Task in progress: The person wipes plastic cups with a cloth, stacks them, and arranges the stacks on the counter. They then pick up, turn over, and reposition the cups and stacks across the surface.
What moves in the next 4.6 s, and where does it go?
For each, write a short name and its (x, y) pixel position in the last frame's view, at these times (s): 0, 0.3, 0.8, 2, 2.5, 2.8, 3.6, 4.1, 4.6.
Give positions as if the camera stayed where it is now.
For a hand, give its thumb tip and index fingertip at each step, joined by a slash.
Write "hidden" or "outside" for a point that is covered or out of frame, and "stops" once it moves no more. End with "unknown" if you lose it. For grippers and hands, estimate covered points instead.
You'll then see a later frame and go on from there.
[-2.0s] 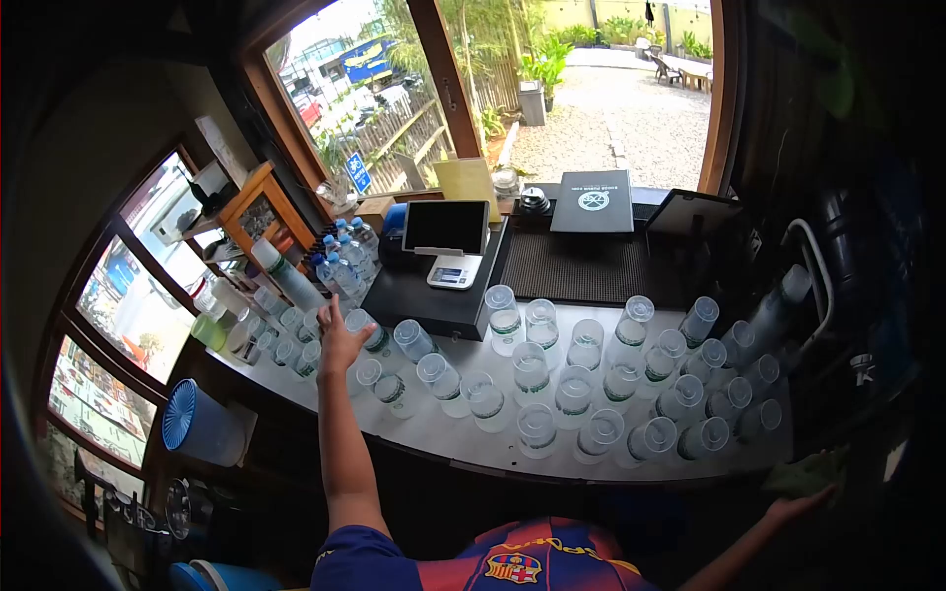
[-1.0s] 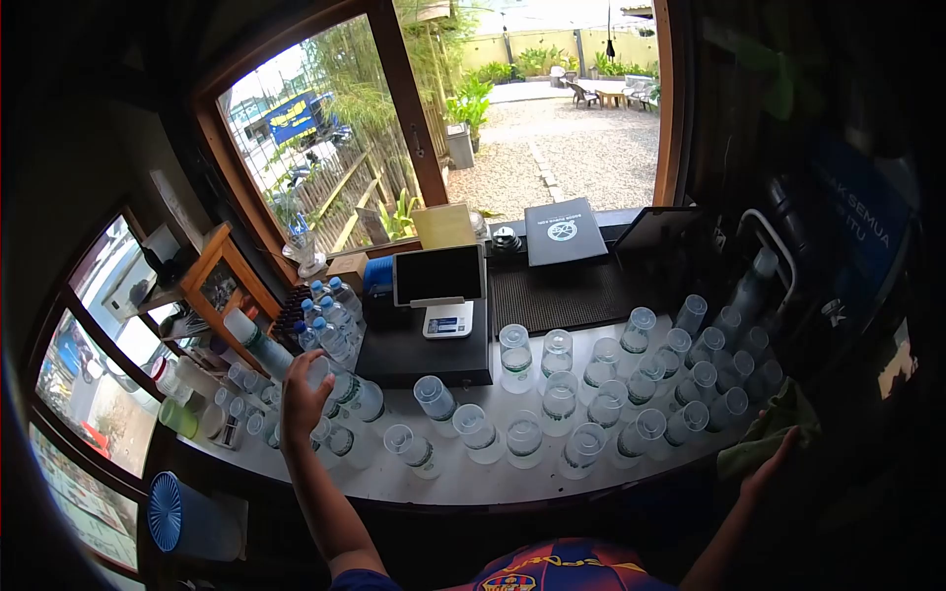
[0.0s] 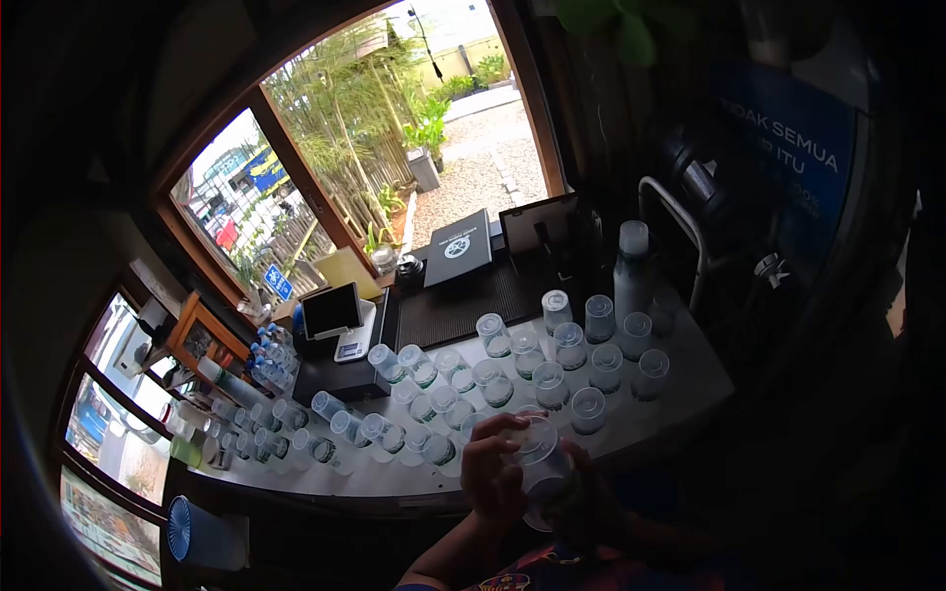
green cloth: (579, 480) (630, 482) hidden (692, 405) (755, 418) (704, 439) (355, 497) (485, 503) (617, 482)
clear plastic cup with green print: (538, 458) (612, 463) (676, 436) (679, 349) stops
clear plastic cup with green print: hidden hidden hidden (289, 412) (289, 412) (285, 411) (346, 488) (435, 480) (579, 505)
left hand: (520, 473)/(519, 442) (602, 480)/(594, 453) (686, 435)/(687, 413) (526, 477)/(531, 469) (296, 438)/(296, 434) (284, 404)/(265, 393) (339, 518)/(312, 463) (399, 508)/(396, 454) (585, 549)/(572, 481)
right hand: (549, 480)/(544, 449) (597, 503)/(620, 444) (648, 495)/(669, 438) (694, 401)/(707, 389) (789, 423)/(787, 409) (749, 456)/(755, 428) (346, 521)/(345, 441) (458, 522)/(472, 460) (596, 500)/(583, 468)

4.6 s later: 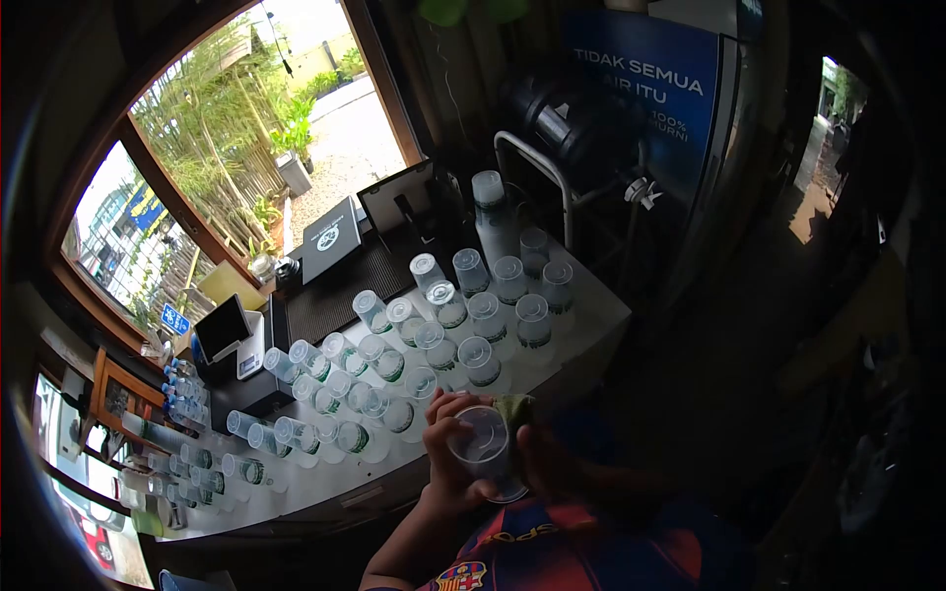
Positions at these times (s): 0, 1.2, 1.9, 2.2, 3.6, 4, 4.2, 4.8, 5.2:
green cloth: (516, 417) (494, 429) (434, 446) (429, 460) (308, 483) (351, 507) (390, 517) (455, 435) (456, 379)
clear plastic cup with green print: (486, 449) (457, 424) (392, 455) (378, 460) (356, 545) (379, 554) (377, 529) (444, 491) (454, 451)
left hand: (502, 490)/(463, 424) (482, 441)/(423, 402) (391, 464)/(354, 459) (369, 466)/(329, 456) (332, 566)/(385, 550) (350, 571)/(405, 566) (358, 564)/(398, 547) (417, 529)/(463, 494) (477, 486)/(454, 459)
right hand: (498, 439)/(477, 412) (483, 485)/(477, 397) (440, 494)/(410, 427) (442, 492)/(403, 437) (311, 527)/(296, 482) (353, 553)/(333, 491) (371, 561)/(372, 500) (447, 508)/(418, 449) (448, 429)/(428, 378)

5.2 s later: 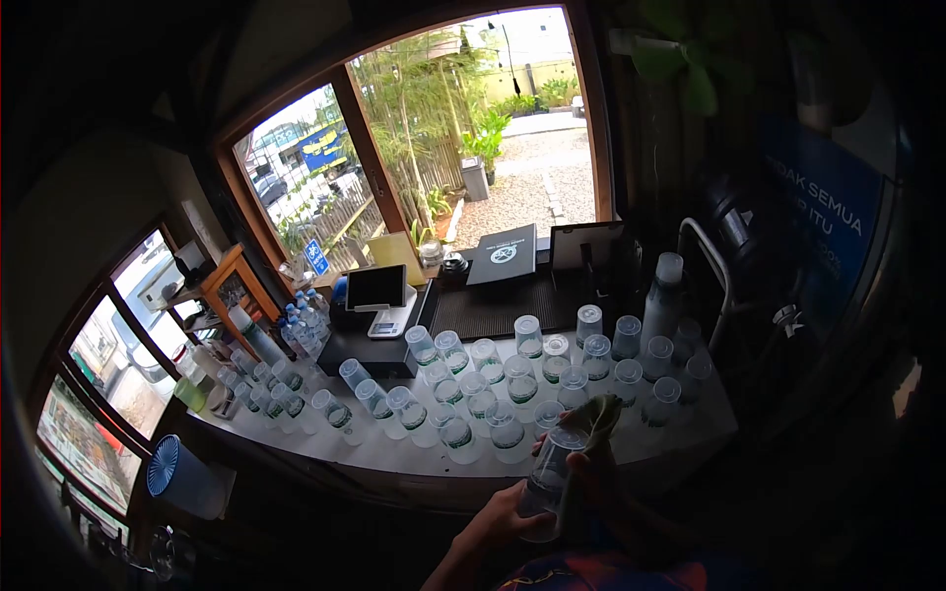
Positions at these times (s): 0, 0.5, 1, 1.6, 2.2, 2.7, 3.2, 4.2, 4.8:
green cloth: (594, 421) (585, 415) (617, 414) (573, 433) (595, 441) (576, 456) (497, 438) (351, 477) (475, 476)
clear plastic cup with green print: (551, 482) (543, 458) (561, 448) (525, 476) (548, 457) (539, 457) (466, 473) (331, 497) (445, 495)
left hand: (556, 518)/(545, 489) (518, 501)/(514, 468) (556, 491)/(523, 454) (487, 489)/(533, 496) (543, 499)/(528, 468) (533, 499)/(530, 474) (468, 516)/(460, 494) (347, 538)/(329, 502) (438, 543)/(453, 497)
right hand: (571, 459)/(567, 412) (565, 447)/(551, 426) (573, 454)/(579, 409) (553, 472)/(534, 427) (550, 480)/(565, 434) (546, 502)/(549, 466) (467, 490)/(456, 458) (312, 518)/(324, 470) (419, 501)/(453, 455)

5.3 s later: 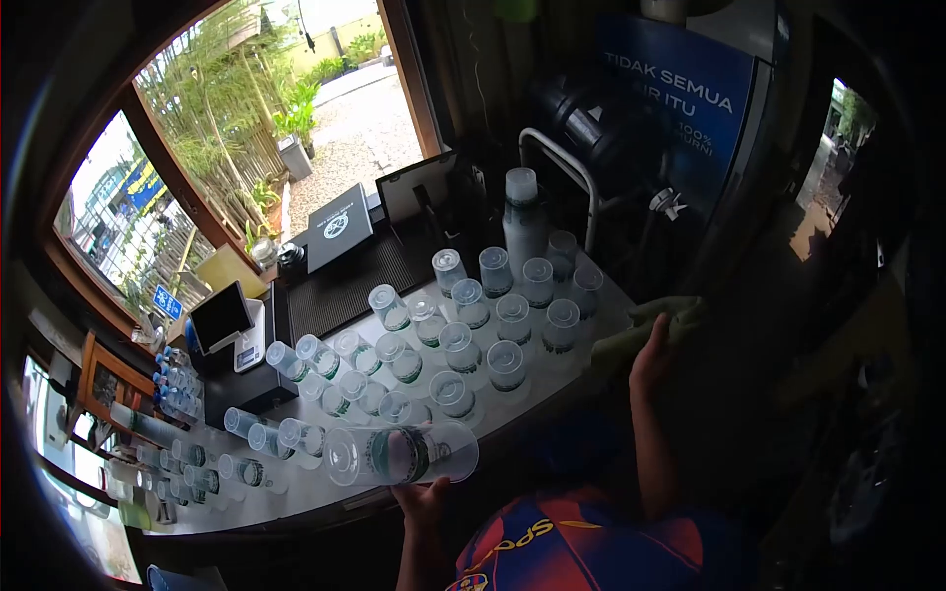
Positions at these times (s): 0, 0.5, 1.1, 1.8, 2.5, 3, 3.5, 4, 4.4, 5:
green cloth: (647, 331) (618, 308) stops
clear plastic cup with green print: (587, 287) (587, 287) (656, 274) (451, 505) (517, 414) (636, 324) (591, 306) (583, 303) stops
clear plastic cup with green print: (401, 455) (435, 429) (359, 449) (371, 471) (538, 400) (654, 323) (592, 298) (585, 295) stops
left hand: (445, 482)/(397, 432) (480, 452)/(422, 414) (401, 473)/(349, 424) (400, 513)/(405, 460) (452, 468)/(482, 422) (541, 430)/(494, 392) (477, 412)/(437, 387) stops
right hand: (660, 317)/(669, 308) (612, 318)/(620, 273) (648, 308)/(661, 251) (448, 512)/(433, 444) (506, 473)/(510, 414) (592, 352)/(609, 322) (574, 340)/(609, 308) (561, 354)/(594, 323) (608, 331)/(606, 318) (537, 372)/(572, 335)

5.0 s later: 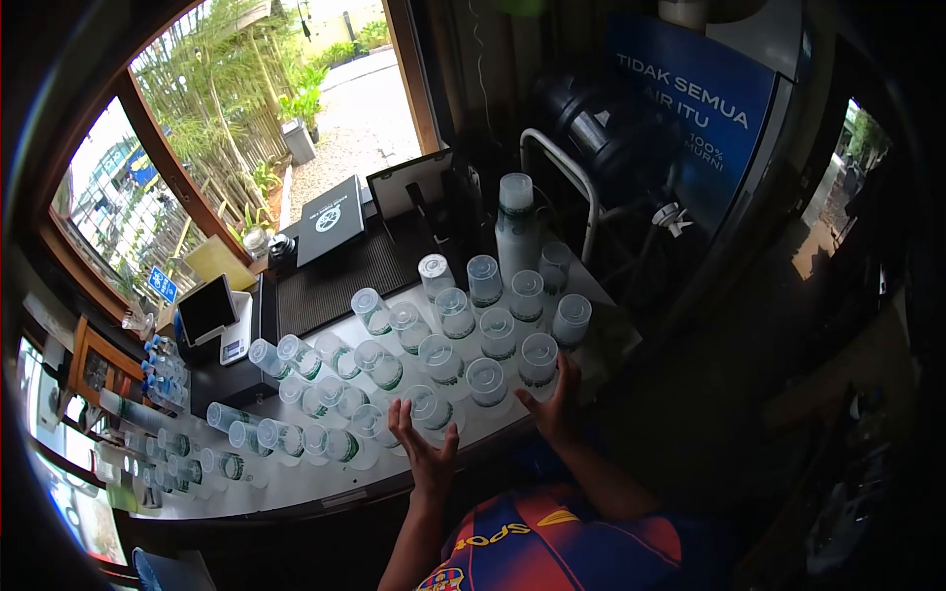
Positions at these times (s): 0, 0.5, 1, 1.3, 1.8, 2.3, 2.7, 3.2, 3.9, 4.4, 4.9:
clear plastic cup with green print: (538, 359) (566, 369) (480, 390) (521, 371) (535, 359) stops
clear plastic cup with green print: (486, 383) (486, 383) (485, 400) (521, 380) (533, 366) stops
clear plastic cup with green print: (429, 408) (429, 408) (429, 408) (429, 408) (429, 408) (433, 418) (365, 422) (426, 408) stops
clear plastic cup with green print: (381, 425) (381, 425) (381, 425) (381, 425) (381, 425) (381, 425) (403, 422) (430, 419) stops
clear plastic cup with green print: (340, 445) (340, 445) (340, 445) (340, 445) (340, 445) (340, 445) (340, 445) (335, 443) (273, 458) (323, 450) (348, 442)
clear plastic cup with green print: (284, 437) (284, 437) (284, 437) (284, 437) (284, 437) (284, 437) (284, 437) (284, 437) (309, 453) (327, 463) (351, 455)
left hand: (453, 428)/(408, 401) (449, 425)/(412, 402) (449, 424)/(410, 403) (449, 423)/(407, 403) (451, 431)/(396, 413) (389, 456)/(347, 440) (351, 467)/(302, 460) (358, 454)/(314, 443) (278, 491)/(216, 461) (272, 516)/(247, 501) (280, 451)/(238, 447)
right hand: (518, 391)/(558, 355) (543, 403)/(589, 350) (476, 420)/(497, 376) (510, 404)/(541, 366) (514, 430)/(542, 399) (434, 444)/(446, 400) (365, 455)/(376, 398) (421, 439)/(441, 395) (277, 483)/(261, 435) (323, 480)/(328, 445) (345, 471)/(356, 430)

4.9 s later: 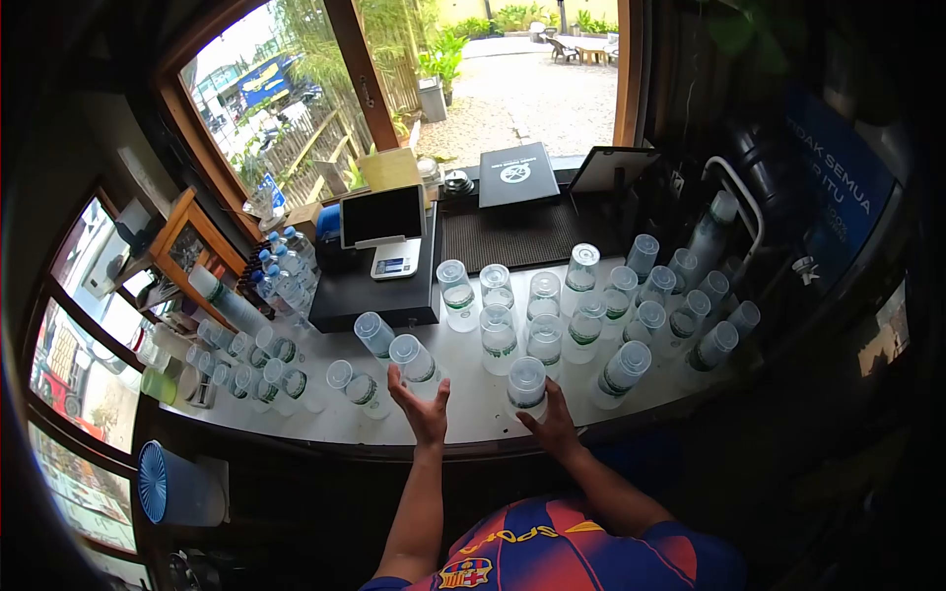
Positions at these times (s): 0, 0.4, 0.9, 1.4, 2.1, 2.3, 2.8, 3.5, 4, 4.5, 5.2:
clear plastic cup with green print: (526, 387) (524, 391) (512, 390) (429, 374) (366, 391) (387, 396) (487, 310) (410, 326) stops
clear plastic cup with green print: (526, 400) (528, 401) (513, 402) (430, 386) (368, 402) (389, 408) (486, 324) (411, 339) stops
short stack of clear cups: (415, 363) (344, 337) (374, 338) (329, 331) stops
clear plastic cup with green print: (356, 386) (356, 386) (356, 386) (356, 386) (356, 386) (356, 386) (356, 386) (281, 379) (325, 391) (264, 392) (339, 364)
clear plastic cup with green print: (288, 380) (288, 380) (288, 380) (288, 380) (288, 380) (288, 380) (288, 380) (288, 380) (288, 380) (291, 403) (337, 376)
left hand: (446, 382)/(392, 367) (380, 344)/(320, 337) (365, 341)/(352, 313) (321, 336)/(314, 305) (367, 414)/(351, 381) (354, 417)/(344, 387) (284, 377)/(272, 361) (289, 383)/(277, 370) (273, 410)/(249, 390) (245, 431)/(223, 427) (252, 397)/(229, 392)
right hand: (516, 416)/(543, 376) (518, 418)/(542, 378) (505, 420)/(532, 381) (421, 405)/(448, 372) (374, 422)/(386, 381) (375, 423)/(402, 387) (471, 333)/(508, 308) (405, 373)/(445, 349) (310, 418)/(319, 381) (272, 415)/(270, 381) (346, 428)/(350, 397)

